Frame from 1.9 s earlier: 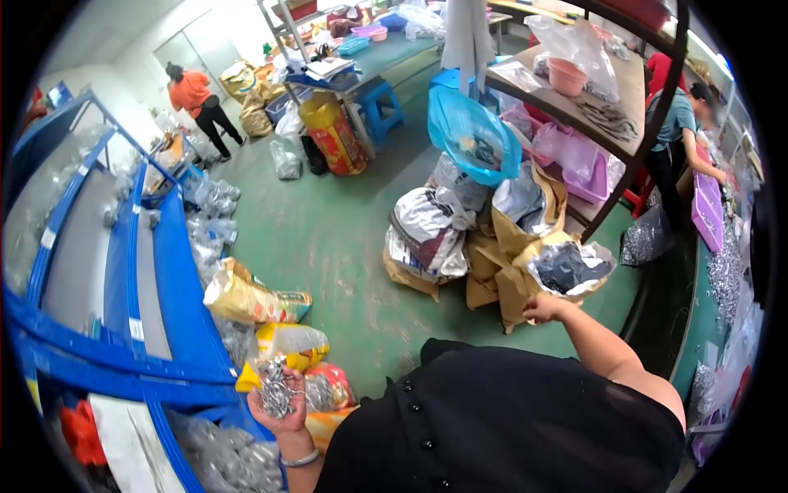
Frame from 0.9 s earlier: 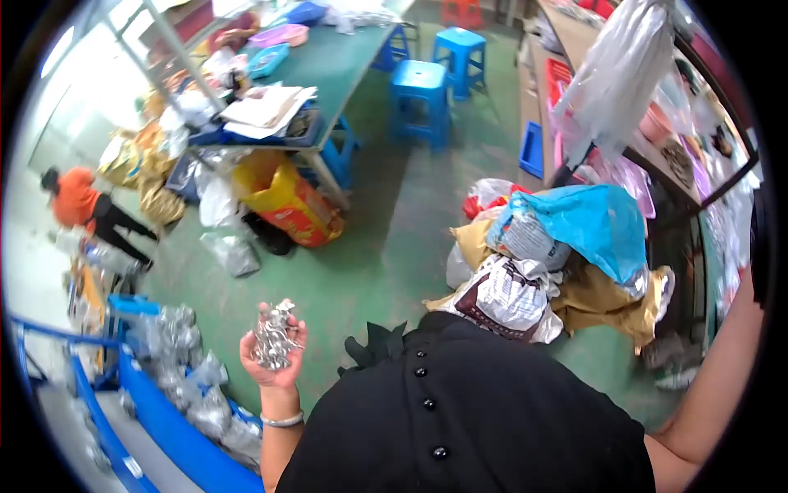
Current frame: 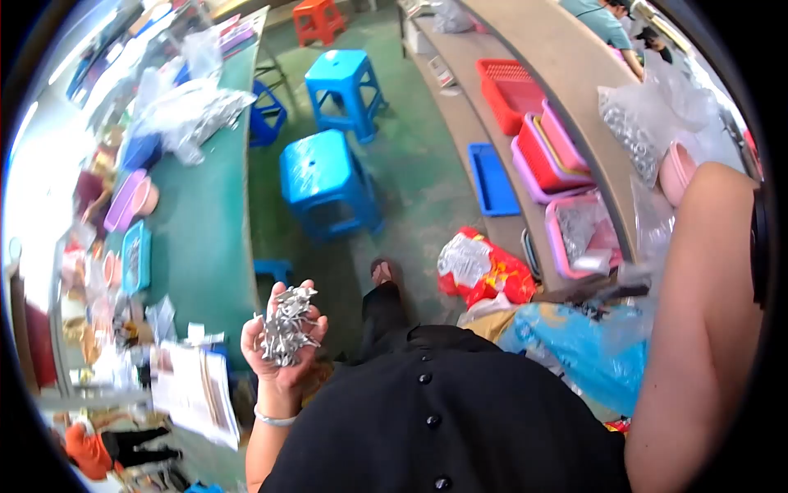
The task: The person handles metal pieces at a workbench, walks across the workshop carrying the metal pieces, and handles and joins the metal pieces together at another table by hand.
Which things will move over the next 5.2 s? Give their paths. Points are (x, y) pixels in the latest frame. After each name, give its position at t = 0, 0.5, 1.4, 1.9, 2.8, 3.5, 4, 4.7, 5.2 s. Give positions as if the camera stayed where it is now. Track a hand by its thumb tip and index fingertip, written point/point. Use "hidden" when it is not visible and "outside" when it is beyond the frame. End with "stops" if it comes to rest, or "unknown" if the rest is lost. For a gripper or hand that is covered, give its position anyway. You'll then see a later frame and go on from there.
bunch of silver metal ornaments: (287, 325) (287, 97) (276, 44) (238, 65) (238, 57) (246, 63) stops
silver floral metal ornament: hidden hidden hidden hidden hidden (233, 62) (233, 62) (228, 63) (226, 45)
light blue plastic stool: (343, 90) (343, 90) (343, 90) (342, 90) (343, 120) (332, 108) (319, 129) hidden hidden
left hand: (257, 318)/(281, 283) (270, 73)/(291, 65) (268, 33)/(272, 31) (230, 56)/(232, 56) (247, 48)/(233, 48) (250, 56)/(232, 58) (249, 57)/(234, 57) (230, 62)/(227, 63) (225, 46)/(228, 45)

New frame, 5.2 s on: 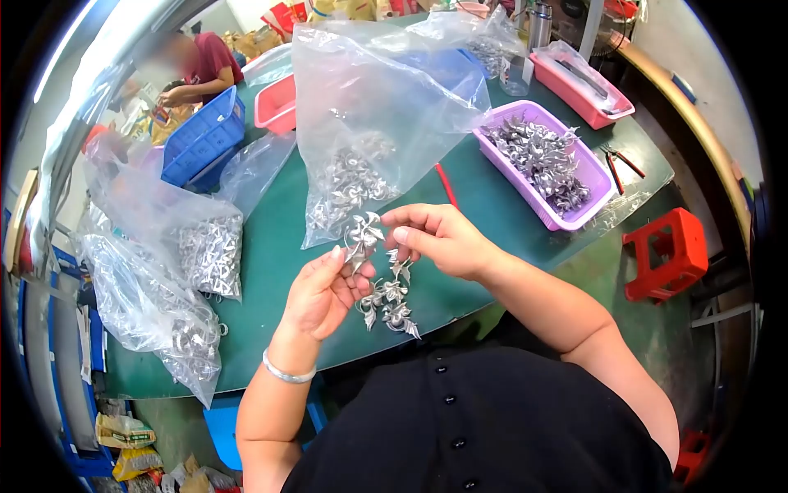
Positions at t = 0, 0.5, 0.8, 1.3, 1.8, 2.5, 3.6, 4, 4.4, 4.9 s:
silver floral metal ornament: (362, 237) (365, 245) (368, 252) (372, 259) (368, 265) (362, 271) (362, 279) stops
left hand: (337, 249)/(364, 251) (338, 257)/(365, 261) (343, 267)/(364, 266) (341, 267)/(360, 266) (331, 262)/(357, 264) (327, 264)/(350, 262) (337, 275)/(345, 260) (339, 279)/(341, 256) (339, 285)/(338, 256) (341, 291)/(336, 262)
right hand: (398, 233)/(382, 223) (394, 244)/(381, 241) (395, 234)/(383, 233) (395, 246)/(387, 249) (394, 256)/(386, 258) (392, 265)/(385, 261) (386, 282)/(378, 270) (389, 282)/(380, 263) (391, 283)/(379, 255) (390, 277)/(380, 256)

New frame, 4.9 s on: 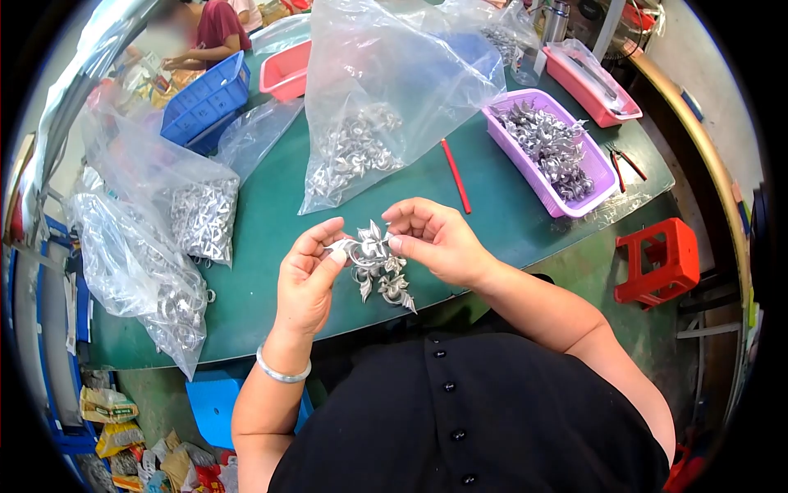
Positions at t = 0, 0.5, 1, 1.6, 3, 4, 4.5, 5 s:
silver floral metal ornament: (364, 246) (366, 242) (379, 229) (393, 230) stops
left hand: (342, 253)/(339, 223) (340, 247)/(339, 217) (377, 243)/(370, 219) (380, 248)/(373, 233) (371, 249)/(379, 238) (356, 243)/(369, 234) (357, 244)/(369, 229) (369, 249)/(373, 235)
right hand: (394, 241)/(386, 220) (396, 239)/(383, 230) (391, 237)/(377, 234) (421, 238)/(407, 196) (425, 215)/(412, 203) stops

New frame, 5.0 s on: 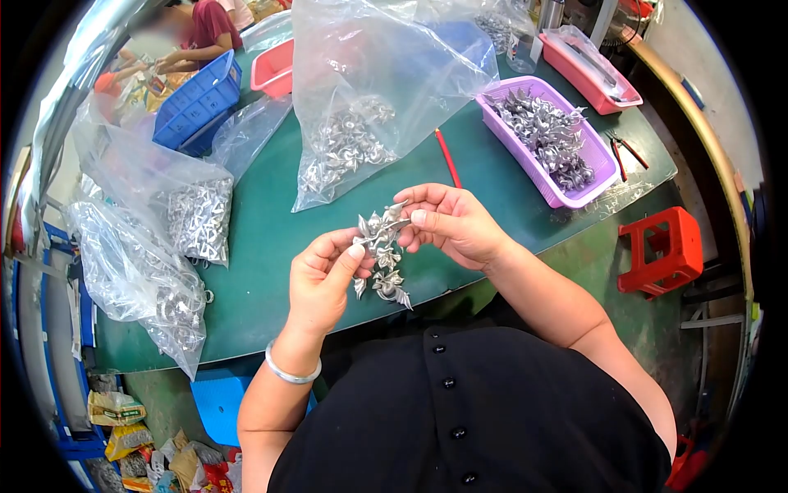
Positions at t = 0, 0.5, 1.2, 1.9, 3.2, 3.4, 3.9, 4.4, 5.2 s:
silver floral metal ornament: (379, 230) (380, 233) (376, 232) (372, 232) (378, 238) (376, 239) (374, 239) (373, 242) (375, 246)
left hand: (358, 248)/(362, 233) (360, 251)/(359, 236) (358, 245)/(356, 226) (349, 242)/(351, 224) (349, 255)/(349, 240) (347, 254)/(350, 240) (349, 255)/(343, 235) (350, 262)/(356, 250) (347, 259)/(354, 253)
right hand: (416, 214)/(399, 200) (412, 223)/(397, 203) (408, 220)/(394, 207) (407, 235)/(395, 203) (414, 228)/(402, 222) (413, 233)/(401, 224) (414, 233)/(403, 218) (412, 236)/(401, 216) (412, 241)/(400, 217)

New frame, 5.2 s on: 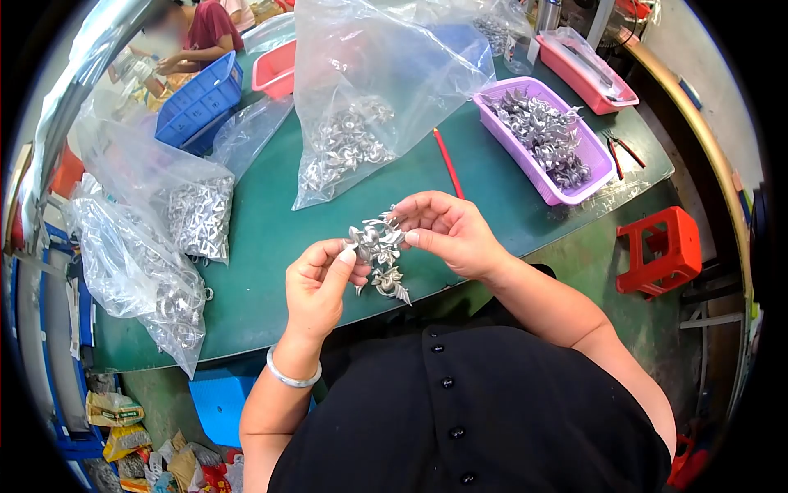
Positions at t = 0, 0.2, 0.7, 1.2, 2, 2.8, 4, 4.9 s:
left hand: (347, 252)/(354, 247) (347, 253)/(354, 243) (349, 255)/(355, 245) (341, 243)/(352, 247) (334, 236)/(347, 246) (342, 241)/(356, 235) (332, 254)/(345, 236) (332, 245)/(352, 235)
right hand: (411, 234)/(399, 210) (411, 237)/(399, 211) (407, 245)/(394, 218) (401, 250)/(389, 231) (398, 249)/(387, 236) (403, 246)/(397, 228) (403, 248)/(392, 233) (397, 240)/(391, 242)

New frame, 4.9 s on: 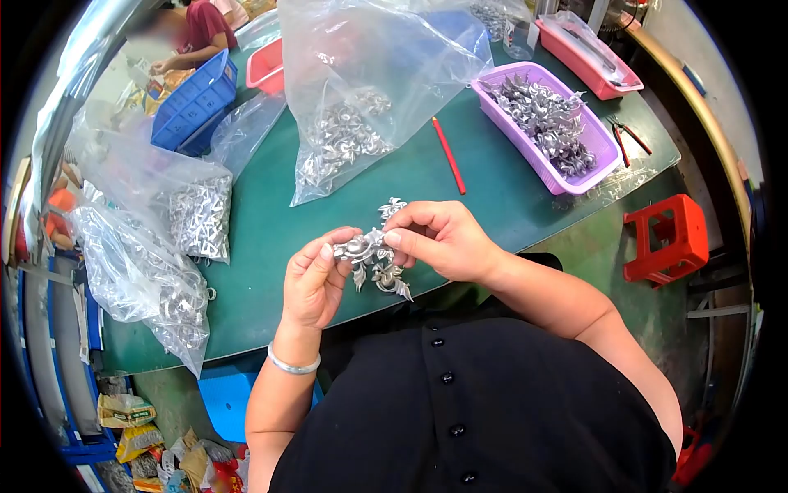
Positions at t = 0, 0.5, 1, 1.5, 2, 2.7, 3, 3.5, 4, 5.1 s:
left hand: (326, 244)/(347, 232) (327, 249)/(347, 232) (337, 258)/(332, 218) (345, 265)/(330, 218) (336, 257)/(330, 219) (338, 255)/(342, 237) (336, 254)/(343, 239) (342, 257)/(345, 238) (339, 258)/(343, 239) (329, 262)/(337, 241)
right hand: (392, 238)/(386, 240) (388, 240)/(381, 235) (397, 241)/(386, 235) (394, 242)/(385, 229) (399, 238)/(385, 223) stops

